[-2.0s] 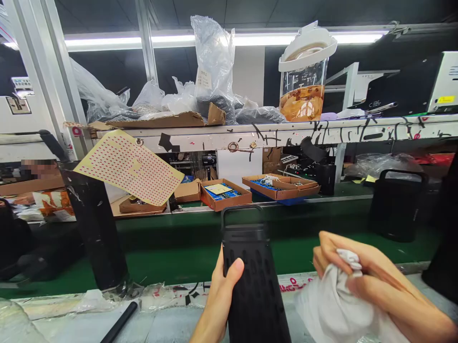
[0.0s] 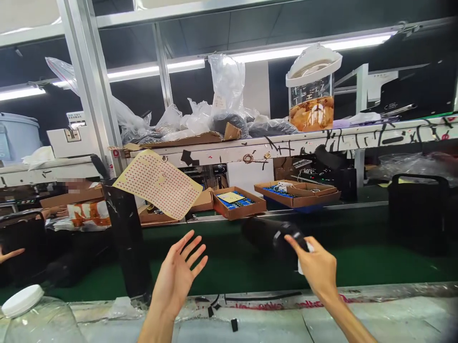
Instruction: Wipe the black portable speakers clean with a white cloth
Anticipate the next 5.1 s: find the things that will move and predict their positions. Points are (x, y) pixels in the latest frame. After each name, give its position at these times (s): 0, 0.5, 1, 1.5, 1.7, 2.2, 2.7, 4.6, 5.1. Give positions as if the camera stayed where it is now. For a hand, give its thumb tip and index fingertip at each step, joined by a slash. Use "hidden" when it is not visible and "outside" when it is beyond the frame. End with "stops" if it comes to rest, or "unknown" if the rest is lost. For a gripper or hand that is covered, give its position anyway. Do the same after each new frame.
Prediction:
black portable speaker: (273, 238) (260, 243) stops
white cloth: (303, 259) (275, 259) (292, 284) (279, 289) (276, 291) (297, 282) (303, 296) hidden hidden
left hand: (188, 241)/(193, 232) (224, 249)/(234, 251) (231, 269)/(233, 264) (212, 248)/(227, 233) (227, 253)/(241, 252) (242, 272)/(257, 250) (239, 303)/(234, 280) (262, 308)/(245, 288) (264, 310)/(245, 298)
right hand: (288, 240)/(301, 254) (266, 260)/(265, 259) (307, 271)/(302, 259) unknown

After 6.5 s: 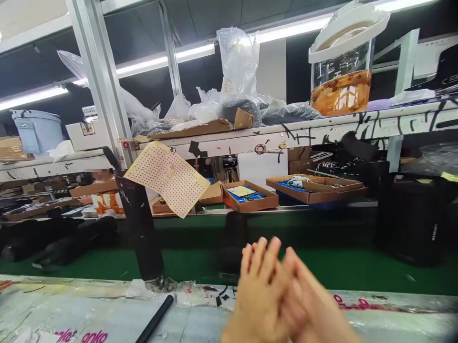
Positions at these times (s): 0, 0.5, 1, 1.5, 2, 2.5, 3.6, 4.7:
white cloth: (283, 338) (283, 338) (265, 342) (319, 312) (320, 305) (269, 286) (285, 269) (264, 292)
left hand: (297, 302)/(290, 257) (199, 231)/(224, 214) (240, 247)/(252, 243) (297, 307)/(277, 298) (305, 324)/(291, 306) unknown

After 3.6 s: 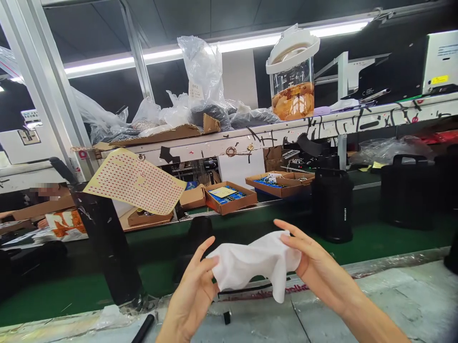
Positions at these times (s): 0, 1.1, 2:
white cloth: (254, 264) (238, 290) (245, 291)
left hand: (218, 254)/(213, 237) (205, 251)/(203, 260) (228, 252)/(218, 240)
right hand: (282, 233)/(277, 220) (259, 258)/(259, 261) (251, 281)/(245, 268)

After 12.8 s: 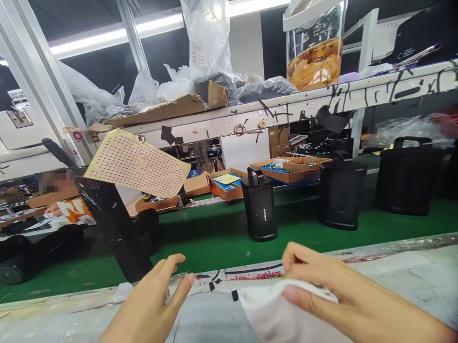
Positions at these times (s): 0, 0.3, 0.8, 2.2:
white cloth: (286, 313) (300, 294) (276, 290) (248, 276)
left hand: (186, 273)/(184, 262) (241, 253)/(247, 244) (253, 240)/(240, 259) unknown
right hand: (288, 293)/(296, 304) (278, 251)/(284, 273) (276, 245)/(271, 260) (265, 252)/(247, 254)

